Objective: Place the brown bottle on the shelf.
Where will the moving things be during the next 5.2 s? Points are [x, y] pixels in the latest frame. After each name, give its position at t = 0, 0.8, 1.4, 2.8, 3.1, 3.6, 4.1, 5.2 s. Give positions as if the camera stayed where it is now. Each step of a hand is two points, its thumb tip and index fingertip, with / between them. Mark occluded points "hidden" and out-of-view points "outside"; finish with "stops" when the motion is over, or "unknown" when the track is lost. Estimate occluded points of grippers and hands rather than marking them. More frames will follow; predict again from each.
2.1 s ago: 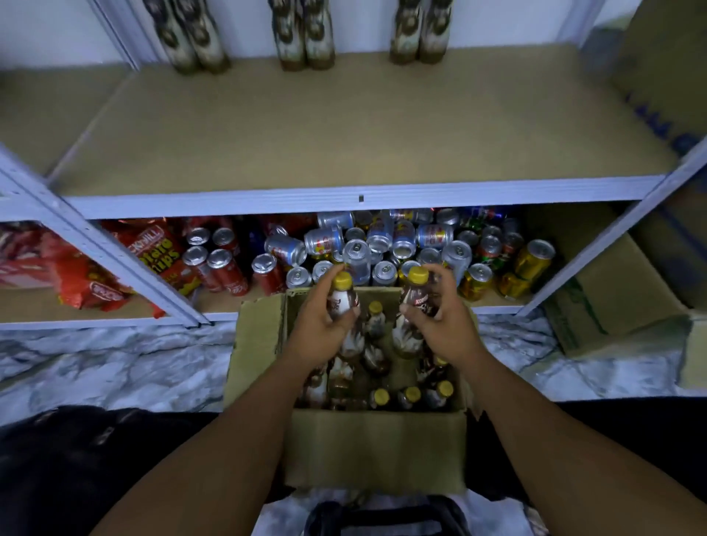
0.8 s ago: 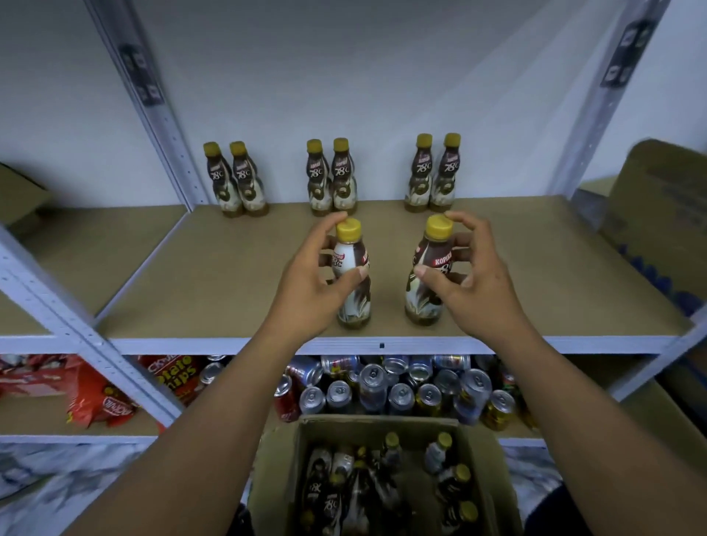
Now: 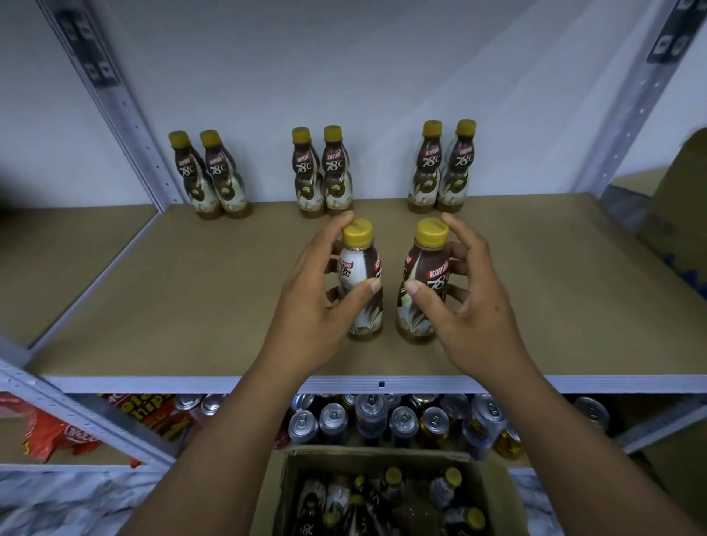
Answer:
brown coffee bottle with yellow cap: [360, 281] [363, 266] [365, 269] [371, 268] [376, 268] [378, 268] [382, 270] [616, 216]
brown coffee bottle with yellow cap: [423, 281] [422, 272] [423, 270] [423, 267] [421, 268] [423, 269] [426, 270] [605, 224]
left hand: [373, 279]/[352, 212] [380, 286]/[332, 208] [380, 285]/[335, 211] [373, 284]/[336, 217] [377, 284]/[340, 216] [379, 284]/[342, 214] [382, 283]/[369, 207] [535, 233]/[533, 167]
right hand: [410, 284]/[445, 217] [404, 282]/[455, 216] [409, 282]/[462, 212] [413, 280]/[454, 212] [411, 282]/[450, 214] [410, 282]/[452, 210] [410, 288]/[434, 208] [554, 237]/[593, 171]

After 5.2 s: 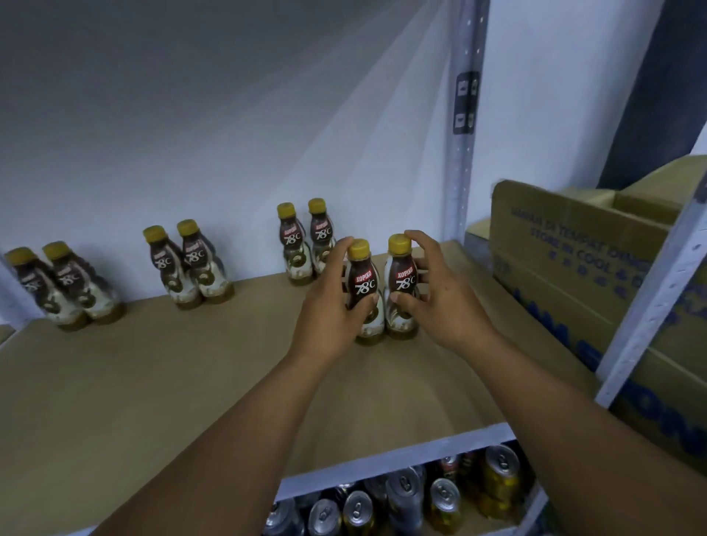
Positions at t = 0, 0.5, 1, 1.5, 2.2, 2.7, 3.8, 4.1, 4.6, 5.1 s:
brown coffee bottle with yellow cap: [365, 292] [402, 241] [407, 223] [404, 224] [400, 223] [400, 224] [378, 275] stops
brown coffee bottle with yellow cap: [402, 287] [430, 240] [430, 221] [427, 219] [425, 219] [424, 219] [416, 224] stops
left hand: [374, 296]/[352, 238] [407, 244]/[390, 197] [409, 227]/[394, 182] [408, 227]/[391, 182] [405, 226]/[386, 182] [405, 226]/[386, 181] [336, 405]/[319, 384] [270, 531]/[267, 489] outside outside
right hand: [394, 297]/[403, 235] [423, 245]/[432, 195] [423, 225]/[434, 178] [421, 224]/[430, 176] [419, 223]/[430, 176] [420, 223]/[432, 175] [383, 392]/[394, 369] [358, 485]/[375, 433] outside outside

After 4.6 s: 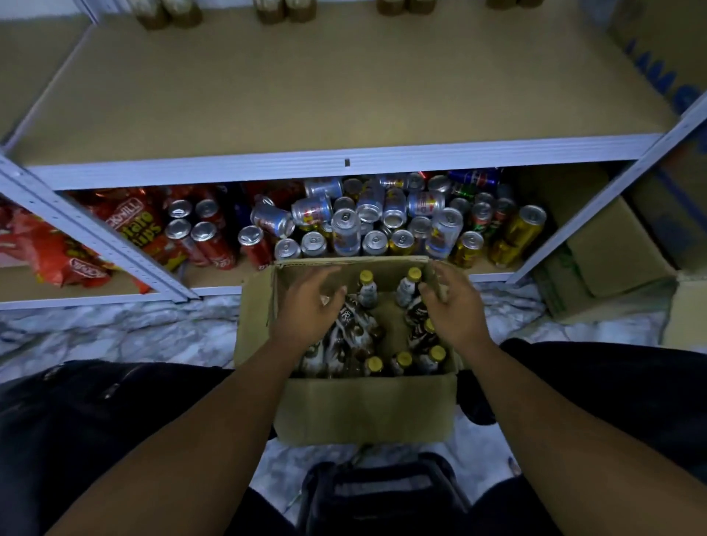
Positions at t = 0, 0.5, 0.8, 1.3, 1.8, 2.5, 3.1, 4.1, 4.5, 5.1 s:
brown coffee bottle with yellow cap: [367, 290] [365, 287] [366, 291] [365, 294] [356, 275] [329, 245] [280, 78] [299, 66] [310, 64] [310, 52]
brown coffee bottle with yellow cap: [418, 311] [421, 309] [420, 314] [415, 312] [398, 289] [404, 264] [399, 79] [385, 60] [381, 63] [379, 52]
left hand: [345, 288]/[340, 270] [370, 280]/[364, 262] [374, 285]/[369, 265] [369, 290]/[368, 269] [359, 263]/[352, 242] [330, 225]/[323, 182] [273, 18]/outside [303, 33]/outside [316, 50]/outside [310, 31]/outside
right hand: [421, 285]/[430, 263] [411, 294]/[425, 277] [412, 305]/[424, 280] [405, 298]/[410, 284] [399, 262]/[405, 255] [397, 240]/[417, 214] [383, 15]/outside [359, 35]/outside [357, 54]/outside [367, 17]/outside

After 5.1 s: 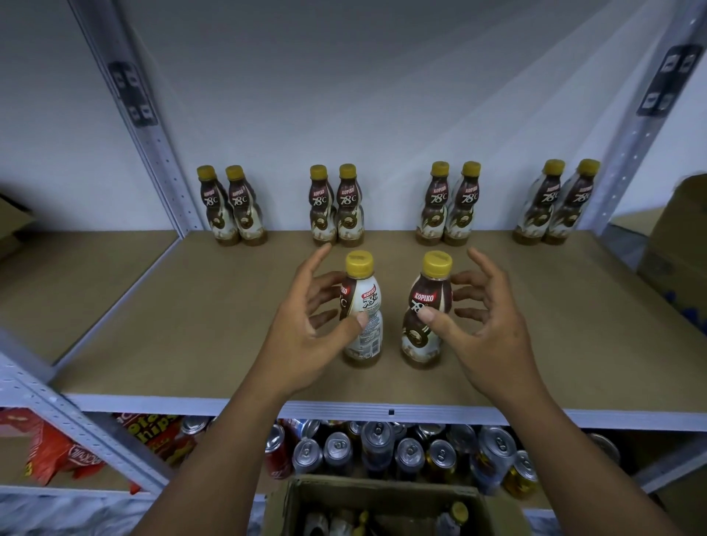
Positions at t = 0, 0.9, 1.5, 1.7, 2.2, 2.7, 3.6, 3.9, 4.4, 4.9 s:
left hand: [368, 320]/[334, 248] [386, 311]/[334, 242] [368, 313]/[331, 241] [375, 312]/[329, 238] [378, 307]/[330, 239] [382, 308]/[333, 240] [363, 306]/[322, 238] [371, 312]/[331, 240] [376, 314]/[332, 240] [371, 314]/[335, 245]
right hand: [424, 317]/[470, 248] [414, 312]/[464, 246] [406, 312]/[459, 247] [408, 311]/[462, 245] [411, 315]/[464, 245] [410, 316]/[457, 248] [420, 313]/[459, 250] [413, 319]/[451, 254] stops

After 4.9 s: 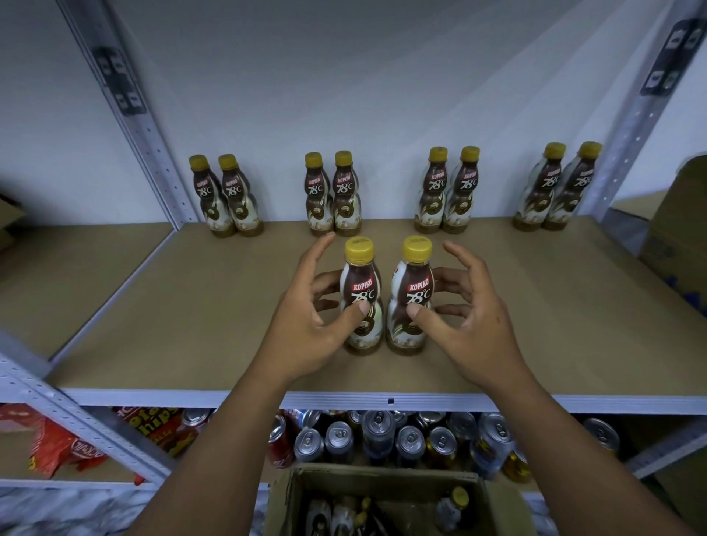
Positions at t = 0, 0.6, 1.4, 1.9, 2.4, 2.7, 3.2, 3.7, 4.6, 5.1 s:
brown coffee bottle with yellow cap: [361, 295] [363, 296] [363, 296] [358, 297] [288, 291] [252, 274] [229, 247] [227, 240] [225, 238] [220, 241]
brown coffee bottle with yellow cap: [411, 295] [407, 294] [407, 294] [402, 294] [330, 288] [291, 271] [263, 244] [260, 237] [259, 236] [252, 240]
left hand: [369, 303]/[331, 233] [364, 312]/[336, 240] [372, 309]/[356, 227] [365, 309]/[347, 231] [285, 301]/[260, 228] [244, 282]/[219, 213] [218, 254]/[196, 191] [216, 247]/[193, 186] [217, 249]/[184, 183] [225, 339]/[225, 326]
right hand: [409, 308]/[446, 241] [406, 312]/[433, 251] [399, 308]/[427, 229] [391, 309]/[409, 231] [310, 301]/[322, 227] [265, 281]/[277, 212] [235, 252]/[240, 192] [233, 245]/[242, 186] [229, 248]/[246, 182] [294, 333]/[314, 306]

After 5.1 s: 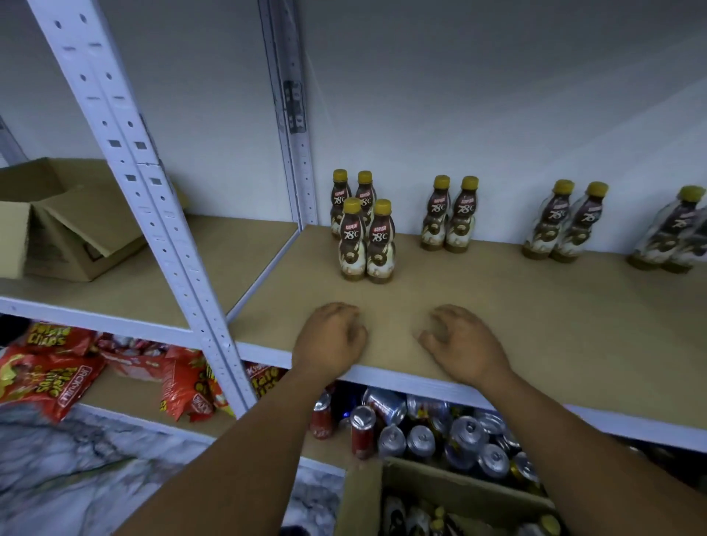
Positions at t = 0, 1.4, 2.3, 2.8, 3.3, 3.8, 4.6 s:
brown coffee bottle with yellow cap: hidden outside outside outside [453, 526] [488, 473] [488, 326]
brown coffee bottle with yellow cap: hidden outside outside outside outside [616, 527] [587, 340]
left hand: [361, 326]/[357, 316] outside/[429, 535] outside/[412, 526] outside/[426, 529] [465, 525]/[450, 460] [508, 470]/[484, 392] [506, 329]/[488, 262]
right hand: [419, 331]/[432, 311] outside outside/[437, 513] outside/[463, 520] outside/[533, 487] [577, 502]/[626, 426] [556, 338]/[604, 275]

